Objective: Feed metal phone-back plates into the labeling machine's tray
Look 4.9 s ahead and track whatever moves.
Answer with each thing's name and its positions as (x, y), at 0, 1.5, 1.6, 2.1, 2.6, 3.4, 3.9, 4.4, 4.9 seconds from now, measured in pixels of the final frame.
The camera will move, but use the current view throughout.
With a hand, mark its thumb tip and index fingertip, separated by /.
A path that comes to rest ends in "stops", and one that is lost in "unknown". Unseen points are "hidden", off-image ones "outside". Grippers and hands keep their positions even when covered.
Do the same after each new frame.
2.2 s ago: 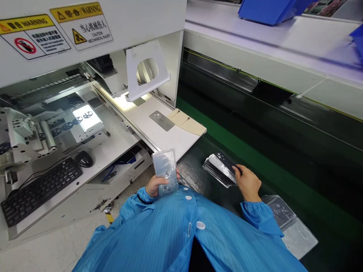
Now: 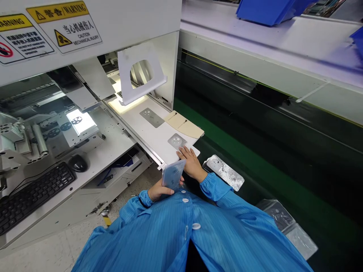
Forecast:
bunch of film-covered phone-back plates: (173, 175) (174, 179) (174, 178) (189, 178) (192, 179) (196, 183) (199, 182) (196, 182) (192, 178)
metal phone-back plate: (181, 144) (174, 137) stops
left hand: (173, 193)/(181, 179) (175, 198)/(181, 176) (174, 198)/(181, 176) (189, 189)/(197, 180) (190, 187)/(199, 175) (194, 189)/(199, 177) unknown
right hand: (180, 161)/(177, 152) (172, 159)/(174, 147) (172, 158)/(174, 147) (202, 172)/(199, 173) (202, 182)/(197, 181) (205, 181)/(201, 180) (202, 194)/(205, 164) (202, 178)/(197, 175) (200, 167)/(197, 169)

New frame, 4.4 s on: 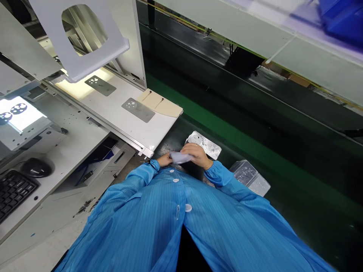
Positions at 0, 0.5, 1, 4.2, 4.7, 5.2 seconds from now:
bunch of film-covered phone-back plates: (179, 159) (176, 156) (175, 160) (194, 191) (193, 207) (197, 209)
bunch of translucent film sheets: (181, 156) (178, 147) (178, 152) hidden (243, 243) (245, 244)
left hand: (178, 158)/(180, 159) (177, 160)/(178, 155) (177, 157)/(179, 153) (198, 199)/(194, 192) (198, 214)/(193, 205) (203, 218)/(196, 209)
right hand: (183, 154)/(179, 153) (180, 145)/(178, 147) (182, 149)/(177, 149) unknown

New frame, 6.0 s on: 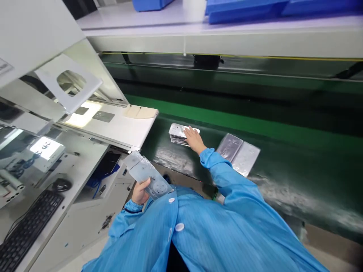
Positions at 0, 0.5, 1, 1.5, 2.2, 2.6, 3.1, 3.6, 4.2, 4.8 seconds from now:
bunch of film-covered phone-back plates: (147, 175) (118, 153) (103, 158) (104, 157) (105, 155) (122, 141) (153, 142) (164, 141) stops
metal phone-back plate: (183, 131) (177, 127) (123, 123) (121, 121) (113, 117) (109, 111) stops
left hand: (150, 178)/(150, 176) (120, 156)/(123, 156) (104, 158)/(108, 159) (103, 158)/(108, 156) (105, 155)/(111, 152) (118, 142)/(125, 141) (149, 137)/(157, 137) (162, 137)/(166, 136) (163, 134)/(168, 133) (161, 138)/(165, 139)
right hand: (187, 139)/(183, 133) (180, 129)/(179, 128) (127, 129)/(126, 127) (123, 134)/(124, 126) (118, 130)/(121, 126) (121, 141)/(127, 134) (156, 134)/(161, 115) (173, 132)/(179, 122) (178, 132)/(181, 126) (193, 131)/(196, 132)

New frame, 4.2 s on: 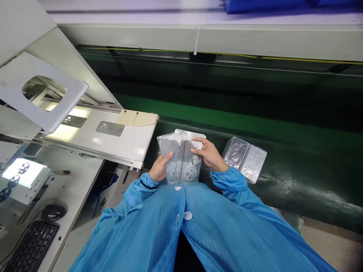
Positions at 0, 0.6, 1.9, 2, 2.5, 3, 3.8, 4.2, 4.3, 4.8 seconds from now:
bunch of film-covered phone-back plates: (176, 158) (171, 157) (153, 161) (153, 161) (154, 159) (162, 159) (148, 164) (149, 165) (148, 165) (123, 178)
metal phone-back plate: hidden (194, 148) (186, 135) (187, 135) (183, 137) (183, 137) (188, 137) (185, 135) (181, 134) (122, 134)
left hand: (174, 153)/(177, 150) (168, 154)/(172, 154) (150, 157)/(158, 152) (150, 158)/(157, 152) (149, 158)/(158, 154) (167, 166)/(169, 160) (150, 173)/(158, 162) (149, 175)/(156, 162) (149, 176)/(155, 164) (127, 188)/(134, 173)
right hand: (190, 150)/(192, 140) (204, 143)/(205, 142) (184, 143)/(173, 132) (182, 144)/(173, 133) (176, 146)/(174, 145) (167, 144)/(166, 145) (189, 144)/(187, 139) (190, 136)/(189, 136) (185, 133)/(185, 133) (131, 138)/(126, 135)

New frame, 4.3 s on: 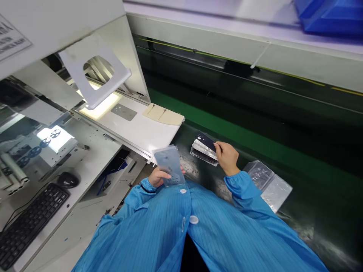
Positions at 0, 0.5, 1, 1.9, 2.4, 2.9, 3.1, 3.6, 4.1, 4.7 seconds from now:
bunch of film-covered phone-back plates: (170, 165) (144, 171) (134, 167) (134, 166) (134, 166) (153, 159) (172, 159) (186, 164) stops
metal phone-back plate: (208, 144) (148, 127) (146, 129) (143, 123) (143, 122) (136, 120) stops
left hand: (170, 177)/(178, 167) (147, 182)/(156, 170) (136, 179)/(145, 166) (136, 177)/(144, 164) (137, 176)/(144, 162) (158, 165)/(165, 161) (173, 164)/(178, 162) (186, 169)/(191, 162) (189, 169)/(191, 164) (190, 168)/(191, 162)
right hand: (214, 144)/(212, 143) (157, 134)/(152, 129) (143, 147)/(147, 135) (142, 140)/(147, 129) (140, 140)/(146, 129) (155, 147)/(152, 146) (177, 153)/(174, 153) (195, 165)/(192, 165) (197, 162)/(194, 163) (193, 159)/(192, 158)

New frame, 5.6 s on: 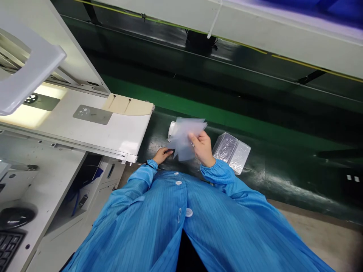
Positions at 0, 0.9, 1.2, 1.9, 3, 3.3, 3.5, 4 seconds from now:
bunch of film-covered phone-back plates: (170, 151) (195, 157) (202, 164) (206, 165) (174, 142) (156, 151) (141, 157) (116, 168)
bunch of translucent film sheets: (187, 137) (278, 208) (246, 203) (249, 204) hidden hidden hidden hidden
left hand: (173, 152)/(174, 150) (199, 159)/(194, 156) (207, 168)/(201, 164) (211, 168)/(205, 164) (156, 151)/(156, 143) (157, 158)/(160, 145) (140, 154)/(148, 144) (112, 161)/(117, 153)
right hand: (190, 134)/(187, 131) (280, 203)/(275, 201) (236, 191)/(238, 193) (242, 190)/(243, 191) (186, 145)/(183, 138) (162, 162)/(166, 148) (149, 163)/(152, 146) (128, 132)/(132, 136)

